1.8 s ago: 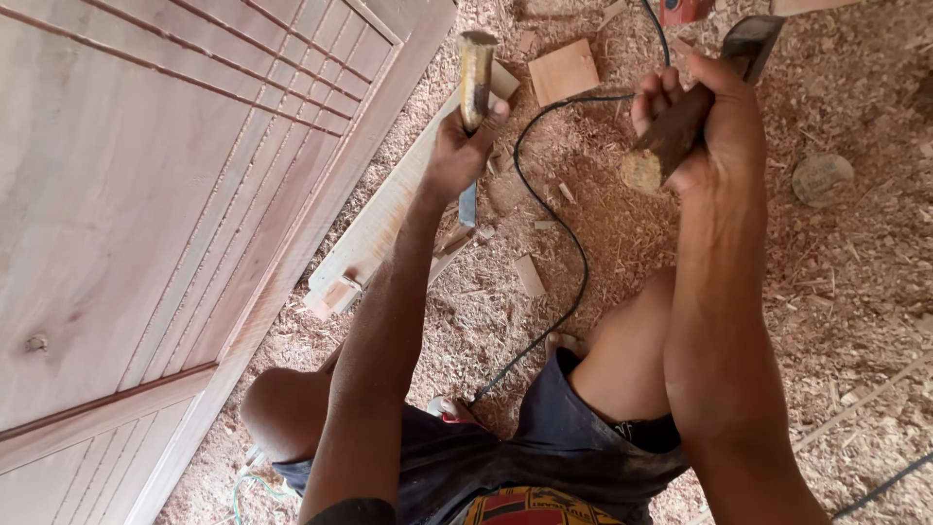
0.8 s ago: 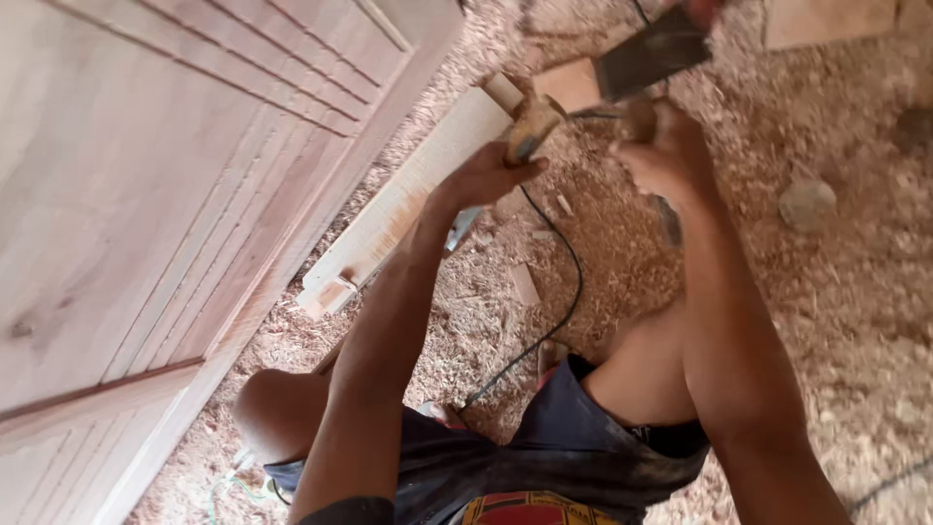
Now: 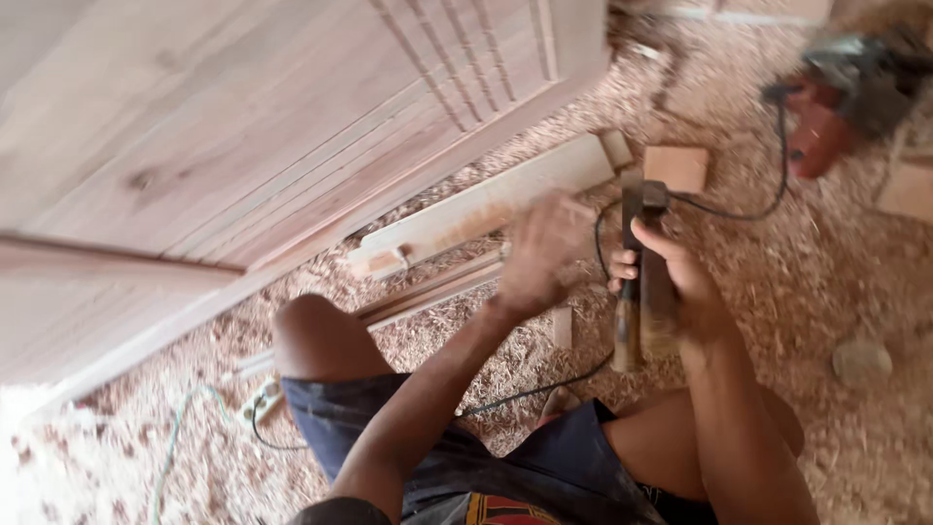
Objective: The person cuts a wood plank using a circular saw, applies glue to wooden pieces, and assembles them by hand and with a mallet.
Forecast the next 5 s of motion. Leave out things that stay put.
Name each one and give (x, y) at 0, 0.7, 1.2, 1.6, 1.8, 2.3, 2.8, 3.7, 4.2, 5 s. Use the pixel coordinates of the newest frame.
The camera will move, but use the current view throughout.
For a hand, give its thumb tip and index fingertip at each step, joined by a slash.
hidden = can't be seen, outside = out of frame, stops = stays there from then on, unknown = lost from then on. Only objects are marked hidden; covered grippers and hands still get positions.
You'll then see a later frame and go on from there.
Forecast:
wooden-handled chisel: (628, 284) (640, 237) (663, 239) (620, 258) hidden hidden hidden hidden hidden hidden
hatchet with wooden handle: (656, 262) (663, 228) (665, 217) (614, 237) (600, 243) (475, 293) outside outside stops
wide wooden board with tenons: (415, 296) (415, 296) (259, 403) (194, 423) (96, 458) hidden hidden hidden hidden hidden
left hand: (588, 283)/(581, 223) (460, 262)/(438, 206) (405, 241)/(400, 211) (410, 242)/(400, 211) (395, 267)/(397, 263) outside outside outside outside outside
right hand: (637, 221)/(624, 224) (641, 238)/(659, 229) (636, 232)/(651, 200) (586, 227)/(599, 244) (582, 228)/(595, 256) (456, 307)/(491, 293) outside outside unknown

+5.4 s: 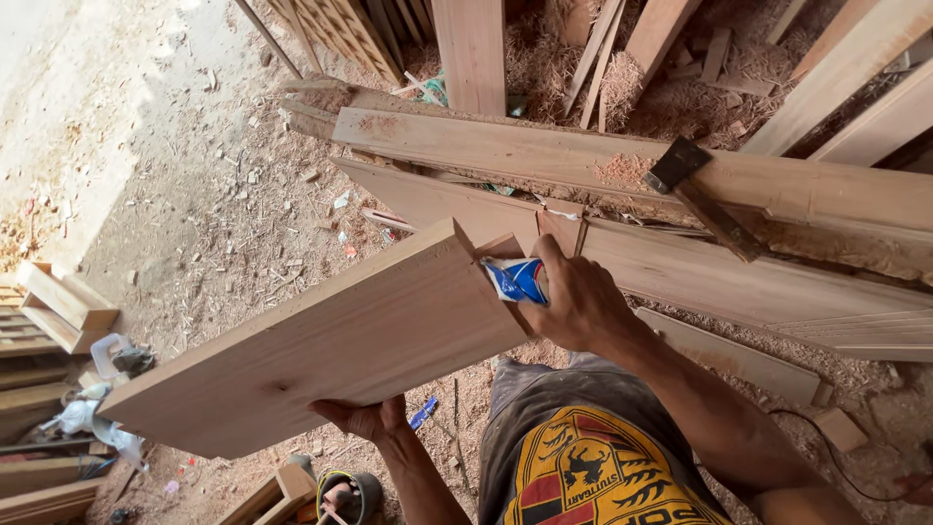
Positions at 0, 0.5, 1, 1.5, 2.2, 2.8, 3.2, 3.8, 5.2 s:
wide wooden board with tenons: (321, 347) (333, 335) (351, 329) (410, 396) (422, 369) (423, 406) (400, 412) (374, 400) (368, 440)
blue and white glue pouch: (516, 280) (529, 318) (560, 356) (470, 294) (422, 315) (408, 355) (423, 399) (476, 428) (528, 323)
left hand: (312, 410)/(317, 365) (306, 405)/(316, 356) (307, 398)/(319, 356) (355, 389)/(374, 368) (369, 388)/(386, 351) (380, 396)/(399, 356) (372, 405)/(393, 366) (373, 395)/(394, 362) (369, 471)/(337, 482)
right hand: (531, 302)/(544, 278) (549, 341)/(556, 313) (573, 376)/(568, 326) (471, 334)/(448, 286) (425, 315)/(383, 303) (426, 374)/(367, 337) (425, 416)/(387, 371) (447, 437)/(440, 420) (521, 348)/(498, 313)

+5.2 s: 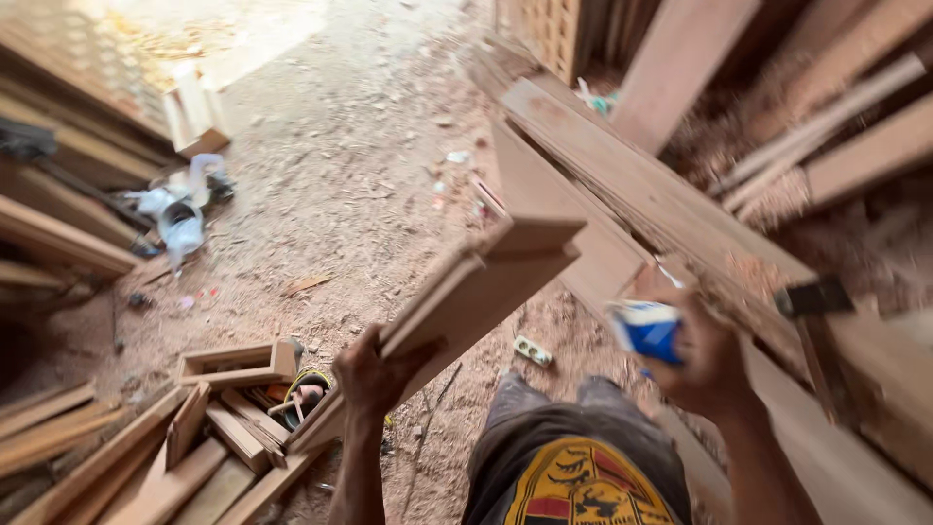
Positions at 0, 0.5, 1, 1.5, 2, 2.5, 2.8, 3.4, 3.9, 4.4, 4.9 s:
wide wooden board with tenons: (445, 321) (445, 359) (456, 355) (471, 351) (477, 359) (484, 389) (472, 419) (475, 425) (479, 418) (471, 404) (393, 348)
blue and white glue pouch: (647, 330) (609, 319) (613, 323) (667, 326) (704, 333) (734, 312) (651, 390) (610, 381) (652, 338) (692, 303) (610, 215)
left hand: (433, 343)/(399, 333) (447, 381)/(412, 366) (445, 382)/(413, 361) (439, 386)/(410, 357) (433, 392)/(408, 361) (426, 405)/(407, 381) (434, 413)/(419, 399) (438, 424)/(424, 410) (423, 411)/(417, 405) (400, 403)/(395, 396) (386, 385)/(356, 371)
right hand: (645, 342)/(654, 301) (593, 342)/(602, 315) (599, 344)/(606, 327) (645, 354)/(624, 324) (635, 339)/(650, 338) (663, 331)/(667, 322) (645, 406)/(636, 395) (613, 409)/(631, 400) (691, 372)/(661, 380) (668, 343)/(682, 342) (617, 306)/(614, 266)

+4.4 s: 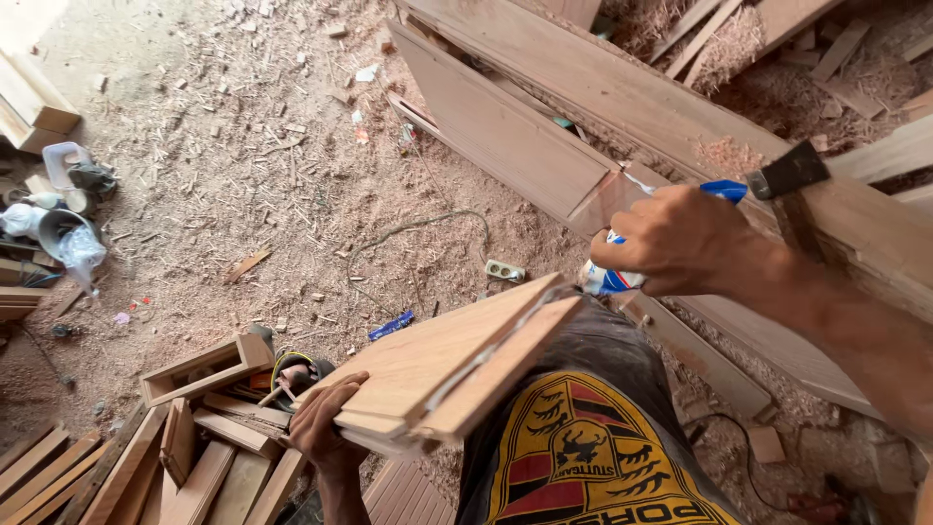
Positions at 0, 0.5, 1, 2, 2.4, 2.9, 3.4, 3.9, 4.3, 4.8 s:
wide wooden board with tenons: (437, 365) (342, 330) (101, 196) (123, 181) (79, 100) (78, 31) outside (31, 70) (41, 60) (51, 57)
blue and white glue pouch: (620, 270) (508, 186) outside outside outside outside stops
left hand: (364, 391)/(357, 385) (348, 370)/(312, 366) (179, 241)/(142, 244) (67, 255)/(72, 209) (8, 154)/(26, 142) outside/(32, 78) outside (10, 33)/(21, 6) outside (3, 17)/outside
right hand: (612, 252)/(626, 248) (555, 225)/(542, 183) (467, 14)/outside outside outside outside (62, 11)/outside (83, 46)/(43, 25) (109, 57)/(67, 37) (98, 53)/(53, 33)

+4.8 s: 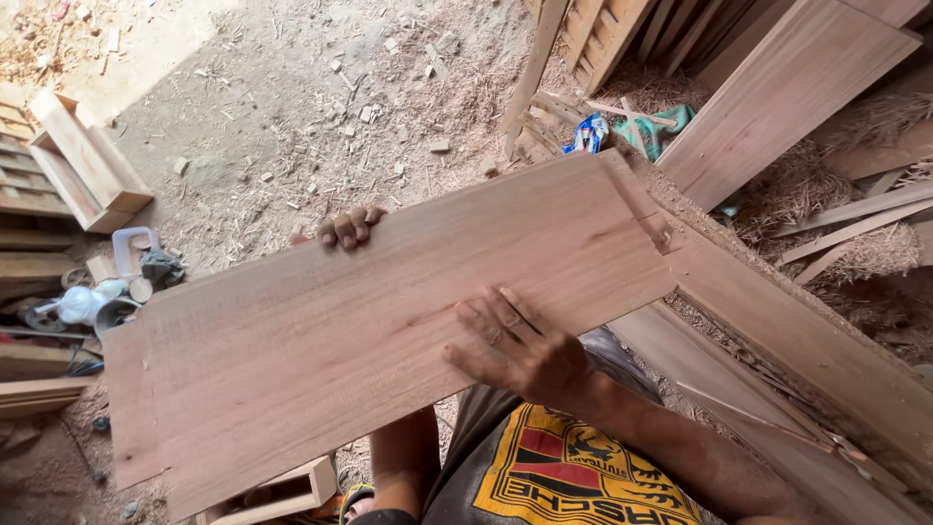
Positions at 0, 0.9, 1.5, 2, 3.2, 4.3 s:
wide wooden board with tenons: (394, 328) (516, 214) (520, 214) (495, 237) (503, 275) (501, 268)
left hand: (296, 240)/(329, 246) (433, 283)/(474, 259) (426, 274)/(471, 252) (388, 242)/(426, 198) (448, 259)/(455, 265) (449, 250)/(455, 267)
right hand: (479, 355)/(448, 342) (572, 140)/(582, 147) (577, 144)/(597, 135) (863, 335)/(915, 281) (499, 331)/(515, 339) (485, 315)/(490, 326)

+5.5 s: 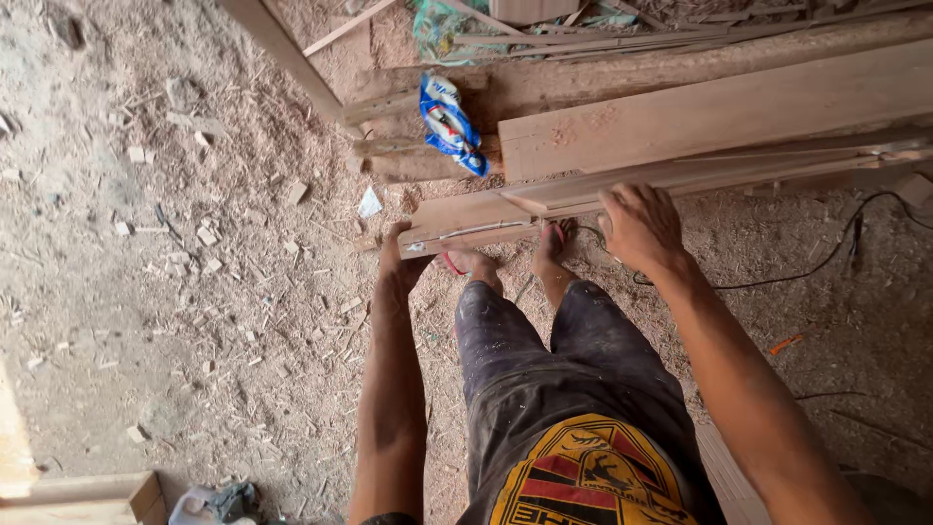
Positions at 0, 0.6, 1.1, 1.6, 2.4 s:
wide wooden board with tenons: (466, 222) (434, 227) (431, 232) (438, 221) (439, 221)
partly assembled wooden door: (744, 168) (749, 181) (761, 157) (699, 150) (731, 144)
left hand: (417, 230)/(423, 226) (380, 232)/(397, 233) (377, 226)/(395, 228) (362, 231)/(374, 235) (358, 227)/(381, 208)
right hand: (599, 218)/(603, 192) (582, 228)/(577, 223) (571, 220)/(566, 206) (566, 213)/(571, 205) (563, 203)/(549, 181)

